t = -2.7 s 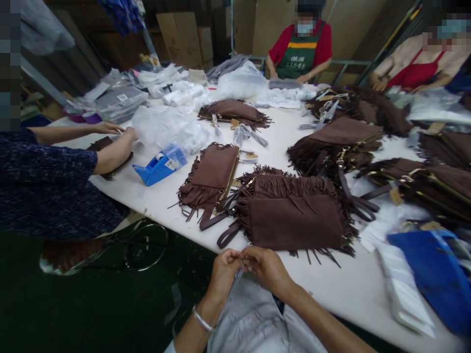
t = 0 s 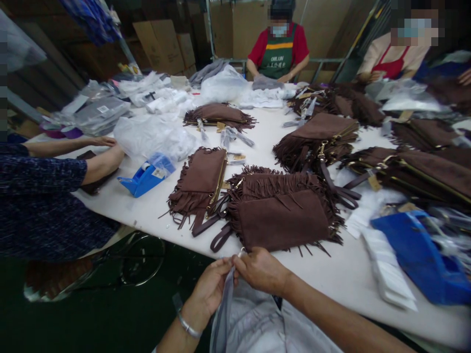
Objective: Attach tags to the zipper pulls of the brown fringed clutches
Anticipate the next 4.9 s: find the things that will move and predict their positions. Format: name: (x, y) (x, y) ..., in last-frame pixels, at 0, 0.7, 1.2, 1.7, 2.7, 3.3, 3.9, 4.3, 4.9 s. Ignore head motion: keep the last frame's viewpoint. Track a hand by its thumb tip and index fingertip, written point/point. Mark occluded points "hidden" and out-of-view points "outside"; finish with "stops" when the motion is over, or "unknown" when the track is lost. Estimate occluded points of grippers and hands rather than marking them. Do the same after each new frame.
brown fringed clutch: (283, 218) (283, 218) (283, 218) (283, 218) (283, 218) (284, 232) (387, 197) (444, 178) (444, 178)
brown fringed clutch: (276, 182) (276, 182) (276, 182) (276, 182) (276, 182) (276, 182) (276, 182) (283, 196) (281, 210)
small clear plastic sleeve: (230, 275) (240, 267) (242, 274) (241, 278) (244, 261) hidden hidden hidden hidden
left hand: (237, 264)/(235, 262) (235, 265)/(234, 261) (239, 275)/(238, 264) (241, 280)/(248, 265) (245, 264)/(243, 268) unknown
right hand: (239, 269)/(237, 266) (247, 269)/(247, 263) (247, 274)/(247, 264) (244, 273)/(245, 264) (290, 258)/(290, 253) (305, 262)/(295, 249) unknown

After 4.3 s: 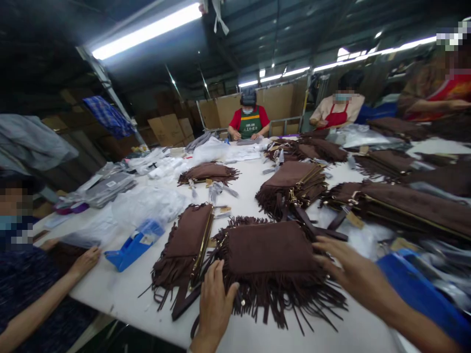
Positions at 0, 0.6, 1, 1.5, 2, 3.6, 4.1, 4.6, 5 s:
brown fringed clutch: (266, 250) (267, 268) (262, 264) (269, 274) (264, 269) (251, 274) (257, 273) (264, 271) (262, 274)
left hand: (231, 284)/(226, 266) (229, 314)/(229, 301) (214, 285)/(219, 291) (213, 314)/(210, 277) (218, 308)/(217, 308) unknown
right hand: (308, 267)/(300, 252) (279, 291)/(275, 295) (274, 288)/(268, 282) (265, 290)/(249, 282) (239, 241)/(242, 236) (280, 242)/(283, 234) outside outside outside

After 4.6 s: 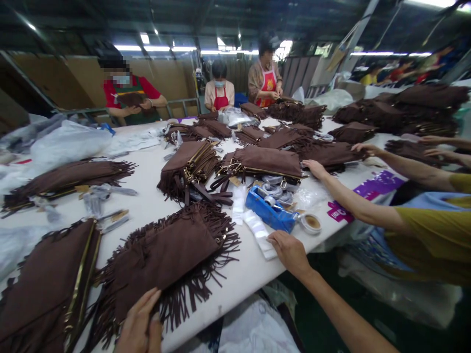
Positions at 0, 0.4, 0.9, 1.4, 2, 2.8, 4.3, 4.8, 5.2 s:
small clear plastic sleeve: hidden (266, 246) (268, 244) (278, 255) (273, 262) outside outside outside outside
left hand: (156, 320)/(157, 291) (259, 246)/(260, 234) (264, 248)/(266, 231) (269, 250)/(274, 236) (268, 260)/(265, 265) outside/(166, 342) outside outside outside
right hand: (271, 240)/(271, 242) (269, 239)/(276, 246) (273, 240)/(272, 244) (289, 258)/(294, 263) (318, 230)/(318, 222) outside/(179, 352) (105, 341)/(125, 344) outside/(124, 351) outside/(122, 350)

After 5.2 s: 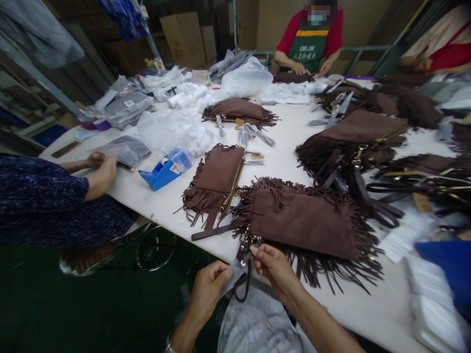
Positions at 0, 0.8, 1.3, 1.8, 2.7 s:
small clear plastic sleeve: (234, 274) (247, 276) (254, 272) (258, 267) (255, 261)
left hand: (233, 271)/(232, 277) (250, 261)/(251, 268) (257, 260)/(252, 261) (257, 255)/(257, 252) (255, 252)/(254, 251)
right hand: (253, 248)/(260, 258) (254, 250)/(262, 259) (261, 255)/(261, 262) (266, 250)/(266, 259) (262, 248)/(263, 259)

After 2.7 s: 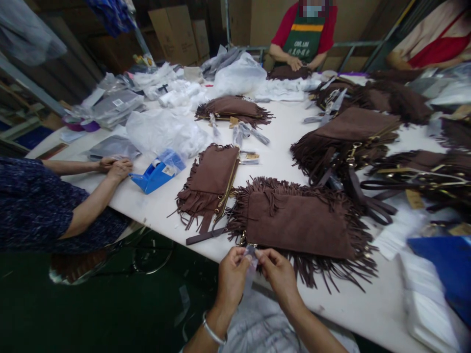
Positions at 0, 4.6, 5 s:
left hand: (251, 256)/(250, 254) (257, 248)/(254, 251) (251, 249)/(251, 249)
right hand: (258, 251)/(259, 262) (389, 309)/(378, 301) (263, 249)/(256, 253)

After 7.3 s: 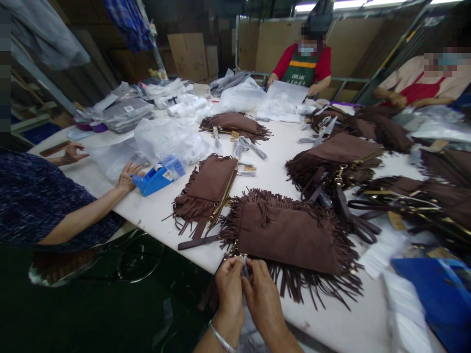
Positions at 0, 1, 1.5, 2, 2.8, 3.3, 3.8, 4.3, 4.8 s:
small clear plastic sleeve: (245, 269) (248, 269) (248, 269) (248, 269) (248, 267) (248, 269) (249, 271) (249, 275) (256, 279)
right hand: (249, 279)/(244, 262) (251, 278)/(246, 265) (251, 278)/(246, 265) (250, 279)/(246, 265) (252, 280)/(245, 268) (252, 279)/(245, 267) (253, 279)/(246, 265) (252, 276)/(251, 267) (259, 275)/(257, 266)

